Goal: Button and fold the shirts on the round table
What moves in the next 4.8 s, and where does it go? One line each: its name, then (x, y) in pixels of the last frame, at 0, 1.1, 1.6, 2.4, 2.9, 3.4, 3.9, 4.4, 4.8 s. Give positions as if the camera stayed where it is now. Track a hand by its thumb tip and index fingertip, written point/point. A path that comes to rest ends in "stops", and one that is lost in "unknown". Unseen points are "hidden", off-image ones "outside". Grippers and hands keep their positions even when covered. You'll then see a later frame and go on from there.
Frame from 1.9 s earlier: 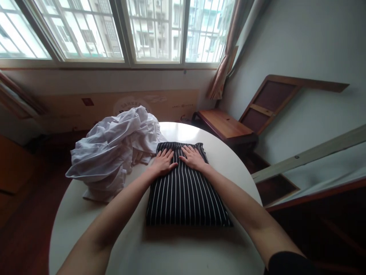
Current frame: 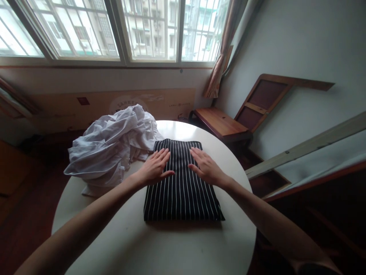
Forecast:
black pinstriped shirt: (181, 180) (180, 173) (179, 174) (196, 137) (196, 138) (198, 140) (191, 143) stops
white button-up shirt: (104, 144) (104, 144) (104, 144) (104, 144) (104, 144) (104, 144) (107, 143) (117, 148) (163, 195)
left hand: (171, 172)/(169, 154) (174, 206)/(173, 176) (159, 225)/(164, 192) (194, 162)/(190, 149) (196, 163)/(191, 151) (198, 171)/(194, 157) (126, 136)/(121, 131) (144, 147)/(149, 146) (162, 186)/(158, 170)
right hand: (188, 166)/(189, 152) (180, 195)/(180, 170) (194, 211)/(191, 185) (214, 159)/(205, 149) (205, 152)/(206, 148) (198, 155)/(201, 146) (193, 166)/(195, 155) (193, 158)/(190, 153) (183, 173)/(179, 165)

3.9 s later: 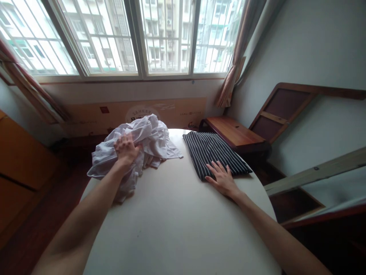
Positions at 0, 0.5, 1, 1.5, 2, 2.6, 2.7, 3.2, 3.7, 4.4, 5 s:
white button-up shirt: (126, 149) (140, 156) (177, 205) (185, 199) (182, 181) (182, 180) (181, 182) (167, 186) (156, 182) (168, 197) (167, 207)
left hand: (142, 143)/(137, 138) (160, 155)/(165, 155) (175, 196)/(171, 178) (154, 172)/(150, 174) (154, 135)/(147, 129) (169, 193)/(170, 193) (163, 185)/(164, 186) (115, 176)/(108, 176) (101, 176)/(89, 175) (170, 188)/(171, 186) (164, 163)/(157, 149)
right hand: (206, 177)/(207, 165) (207, 169)/(203, 163) (196, 183)/(192, 175) (237, 174)/(233, 174) (202, 140)/(204, 134) (194, 196)/(191, 188) (202, 191)/(198, 190) (188, 248)/(178, 239) (191, 171)/(188, 167) (191, 155)/(197, 147) (200, 171)/(190, 162)

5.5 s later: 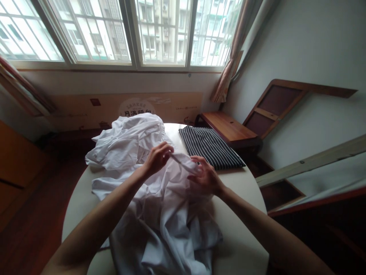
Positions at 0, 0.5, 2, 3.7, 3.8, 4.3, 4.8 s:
white button-up shirt: (166, 206) (162, 205) (178, 200) (176, 170) (175, 171) (175, 169) (173, 176)
left hand: (169, 154)/(172, 154) (131, 139)/(129, 142) (168, 161)/(166, 157) (156, 124)/(156, 112) (156, 128)/(157, 119) (157, 269)/(164, 233) (114, 188)/(117, 189)
right hand: (189, 176)/(189, 160) (204, 201)/(188, 189) (209, 158)/(208, 155) unknown

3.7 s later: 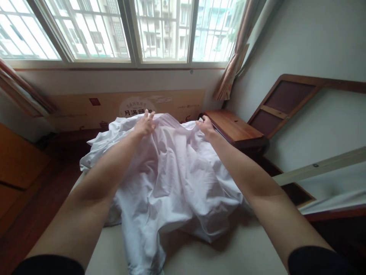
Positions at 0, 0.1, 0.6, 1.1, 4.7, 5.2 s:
white button-up shirt: (177, 176) (177, 178) (176, 178) (174, 190) (203, 206) (197, 208)
left hand: (155, 126)/(156, 113) (155, 131)/(157, 120) outside/(164, 257) (105, 205)/(110, 204) (167, 179)/(161, 167) (165, 164)/(158, 172)

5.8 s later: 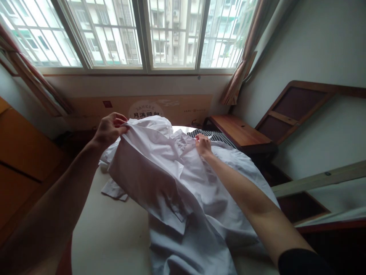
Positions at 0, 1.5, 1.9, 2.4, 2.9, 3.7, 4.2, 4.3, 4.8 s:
white button-up shirt: (192, 195) (189, 197) (191, 193) (193, 193) (196, 184) (185, 201) (185, 198) (185, 201) (185, 197)
left hand: (128, 126)/(125, 121) (100, 141)/(99, 139) (170, 140)/(170, 133) (194, 149)/(196, 146) (181, 122)/(181, 125) (189, 165)/(187, 159) (179, 159)/(182, 147) (185, 163)/(186, 150) (219, 194)/(217, 197)

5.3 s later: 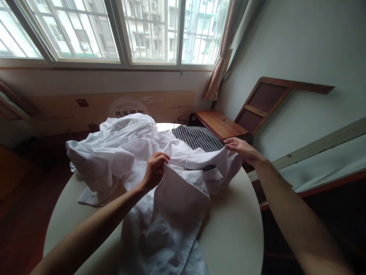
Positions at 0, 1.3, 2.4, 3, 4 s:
right hand: (224, 150)/(225, 147) (218, 202)/(213, 204) (157, 148)/(161, 142) (190, 139)/(191, 139) (188, 136)/(190, 132)

